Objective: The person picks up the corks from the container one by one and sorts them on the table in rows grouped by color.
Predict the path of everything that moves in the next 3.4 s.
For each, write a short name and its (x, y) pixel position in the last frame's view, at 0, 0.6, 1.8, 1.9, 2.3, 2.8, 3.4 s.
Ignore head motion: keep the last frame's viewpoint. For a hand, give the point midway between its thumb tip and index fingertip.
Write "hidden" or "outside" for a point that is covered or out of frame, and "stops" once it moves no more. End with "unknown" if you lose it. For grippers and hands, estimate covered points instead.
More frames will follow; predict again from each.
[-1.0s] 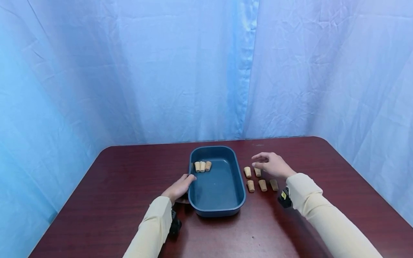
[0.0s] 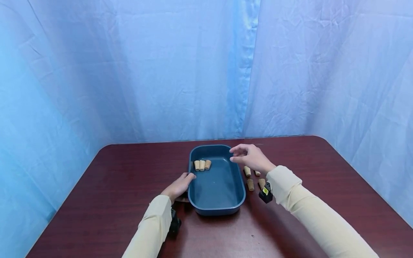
brown cork: (208, 164) (208, 164) (207, 165) (207, 165) (208, 164) (208, 164) (209, 156)
right hand: (234, 155) (222, 155) (210, 163) (210, 163) (211, 165) (211, 164) (211, 160)

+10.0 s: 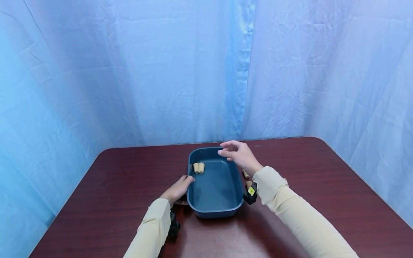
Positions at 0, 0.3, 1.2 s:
right hand: (223, 149) (215, 149) (205, 160)

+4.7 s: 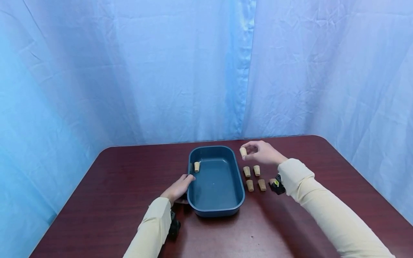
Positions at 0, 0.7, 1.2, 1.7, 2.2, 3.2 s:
light beige cork: (243, 152) (264, 160) (268, 167) stops
right hand: (245, 153) (265, 160) (270, 168) (270, 170) (270, 170) (258, 156)

